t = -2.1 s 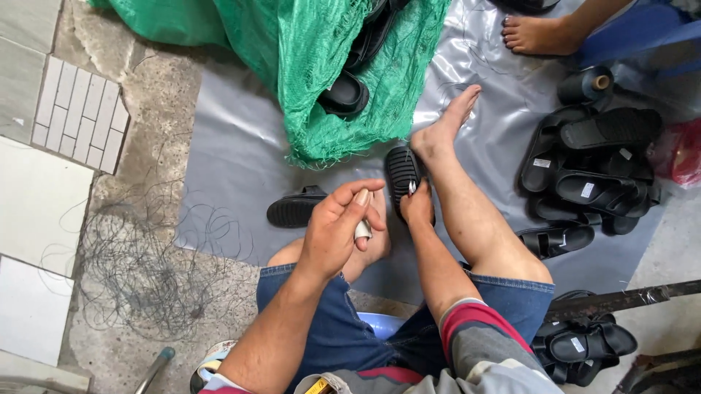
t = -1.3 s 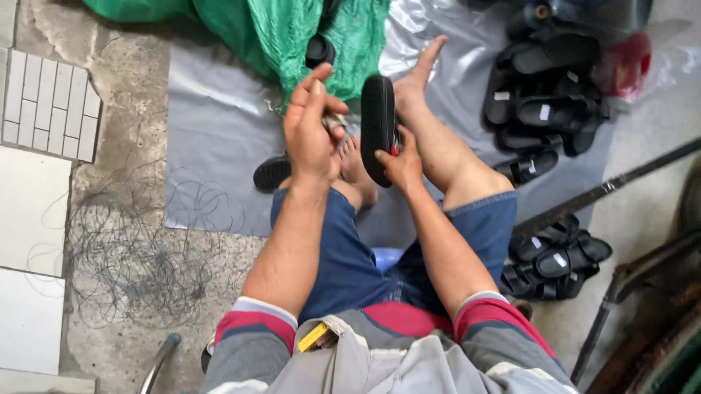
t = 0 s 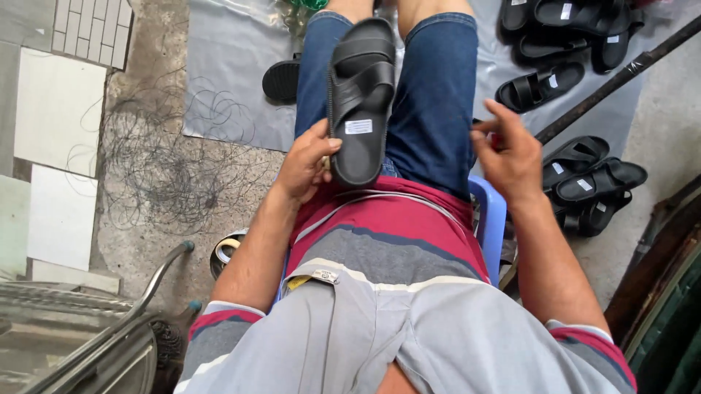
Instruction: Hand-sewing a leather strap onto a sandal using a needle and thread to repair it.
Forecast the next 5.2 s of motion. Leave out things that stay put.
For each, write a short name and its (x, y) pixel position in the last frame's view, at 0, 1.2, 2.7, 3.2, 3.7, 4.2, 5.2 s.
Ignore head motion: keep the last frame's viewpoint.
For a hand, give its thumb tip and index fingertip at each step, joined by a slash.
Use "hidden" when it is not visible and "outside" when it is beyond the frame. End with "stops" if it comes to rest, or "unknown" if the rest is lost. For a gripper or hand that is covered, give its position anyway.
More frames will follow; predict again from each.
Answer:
black slide sandal: (360, 101) (393, 45) (397, 64) (397, 72) (396, 77) (395, 77) (390, 61)
red thread snips: (493, 139) (443, 182) (437, 180) stops
sewing awl: hidden hidden (428, 112) (407, 120) (404, 124) (406, 126) (414, 123)
left hand: (338, 140)/(341, 132) (382, 120)/(363, 70) (397, 154)/(384, 89) (394, 144)/(387, 93) (393, 144)/(387, 94) (398, 144)/(390, 95) (401, 150)/(364, 74)
right hand: (474, 136)/(484, 105) (436, 184)/(440, 164) (414, 113)/(410, 79) (426, 128)/(406, 117) (428, 128)/(403, 119) (428, 131)/(406, 120) (411, 127)/(409, 119)

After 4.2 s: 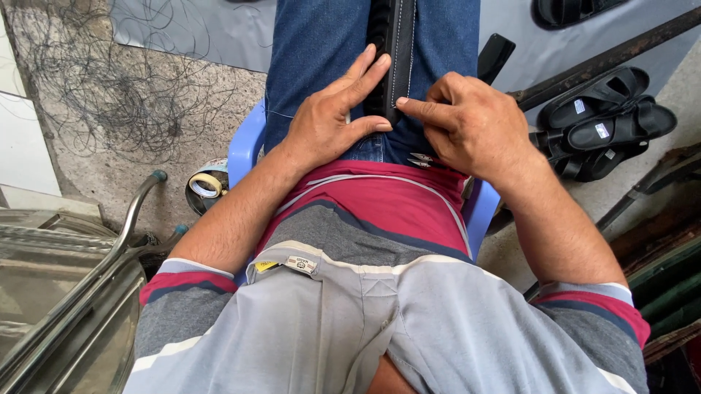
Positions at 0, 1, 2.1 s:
left hand: (389, 127)/(384, 61) (392, 139)/(347, 33) (357, 143)/(365, 136)
right hand: (430, 116)/(402, 101) (406, 119)/(405, 107) (399, 109)/(395, 95)

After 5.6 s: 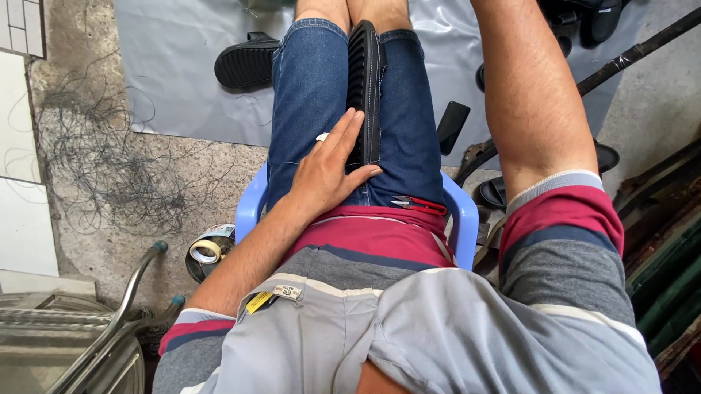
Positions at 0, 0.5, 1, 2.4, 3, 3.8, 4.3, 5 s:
black slide sandal: (365, 93) (364, 95) (363, 113) (363, 128) (366, 126) (366, 123) (362, 127) (354, 132)
sewing awl: hidden hidden (414, 100) (373, 159) (376, 160) (376, 161) (381, 160) (363, 171)
length of sewing thread: hidden hidden (390, 130) (381, 174) hidden hidden (335, 172) (349, 183)
left hand: (377, 172)/(360, 115) (377, 172)/(360, 115) (369, 186)/(359, 125) (366, 180)/(357, 128) (371, 183)/(365, 128) (372, 182)/(364, 126) (315, 185)/(318, 181) (338, 189)/(348, 184)

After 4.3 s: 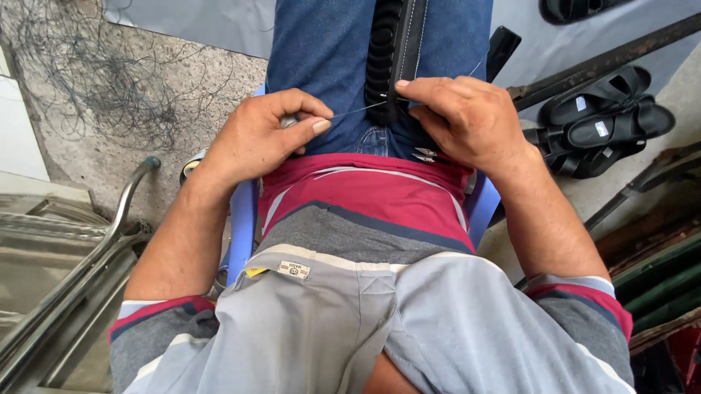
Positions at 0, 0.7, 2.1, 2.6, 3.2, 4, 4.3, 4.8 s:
black slide sandal: (395, 53) (384, 60) (381, 49) (380, 64) (378, 68) (376, 64) (378, 64) (381, 56)
sewing awl: (412, 102) (388, 114) (456, 123) (409, 124) (411, 112) (413, 97) (414, 91) (417, 84)
length of sewing thread: (353, 111) (370, 128) (403, 111) (378, 129) (387, 128) (374, 114) (374, 123) (372, 105)
left hand: (325, 125)/(329, 120) (355, 136)/(367, 131) (383, 111)/(386, 104) (367, 137)/(368, 132) (350, 146)/(360, 140) (369, 130)/(359, 105) (346, 127)/(354, 100) (335, 141)/(350, 118)
right hand: (418, 104)/(404, 87) (402, 117)/(383, 103) (424, 140)/(423, 76) (392, 127)/(407, 123) (436, 104)/(434, 74) (405, 100)/(400, 94) (393, 91)/(392, 84) (389, 85)/(391, 77)

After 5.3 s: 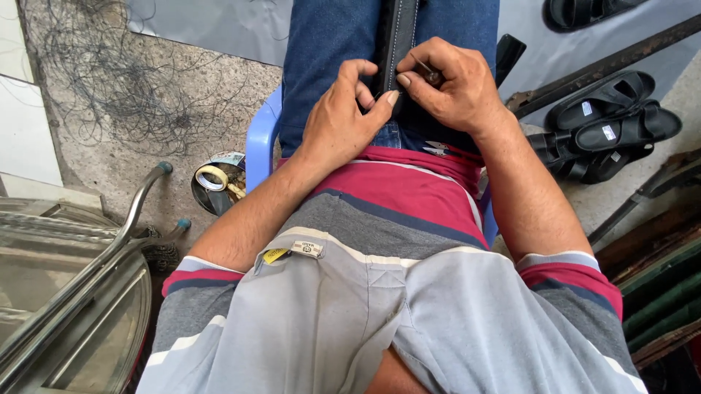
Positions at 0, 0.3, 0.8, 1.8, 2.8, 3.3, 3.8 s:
sewing awl: (429, 72) (430, 70) (427, 70) (437, 100) (408, 81) (407, 83) (409, 89)
length of sewing thread: (394, 91) (395, 90) (381, 92) (377, 97) (411, 96) stops
left hand: (393, 97)/(373, 69) (396, 108)/(373, 69) (395, 99)/(373, 74) (352, 100)/(367, 74) (383, 101)/(388, 42) (386, 102)/(392, 44) (396, 101)/(398, 45)
right hand: (403, 73)/(405, 67) (403, 72)/(405, 67) (400, 72)/(399, 68) (413, 101)/(415, 93) (441, 83)/(405, 72) (433, 89)/(408, 75) (432, 87)/(406, 77)

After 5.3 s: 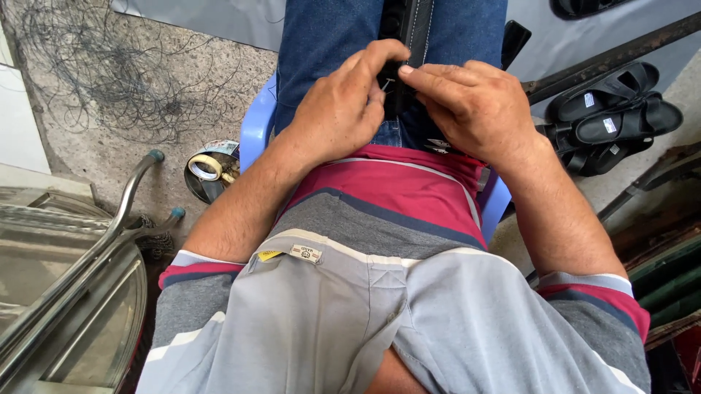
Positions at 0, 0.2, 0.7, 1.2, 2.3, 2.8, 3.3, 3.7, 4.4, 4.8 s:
black slide sandal: (406, 42) (402, 42) (409, 27) (411, 34) (408, 38) (409, 40) (408, 47) (412, 41) (409, 41) (407, 44)
sewing awl: (407, 88) (426, 92) (474, 104) (441, 94) (447, 90) (449, 93) (469, 96) (418, 79) (415, 79) (412, 91)
length of sewing thread: (387, 85) (408, 91) (436, 74) (411, 94) (389, 99) (408, 95) (375, 89) (294, 73) stops
left hand: (374, 99)/(403, 54) (379, 88)/(416, 50) (423, 86)/(424, 76) (401, 113)/(399, 106) (372, 128)/(382, 131) (391, 111)/(393, 56) (306, 49)/(314, 77) (395, 101)/(400, 30) (394, 100)/(401, 34) (400, 100)/(404, 35)
right hand: (425, 91)/(405, 71) (473, 102)/(434, 65) (464, 115)/(457, 59) (421, 90)/(430, 87) (423, 77)/(424, 71) (420, 81)/(420, 75) (447, 98)/(433, 66) (448, 86)/(419, 73) (450, 85)/(416, 71) (435, 93)/(413, 71)

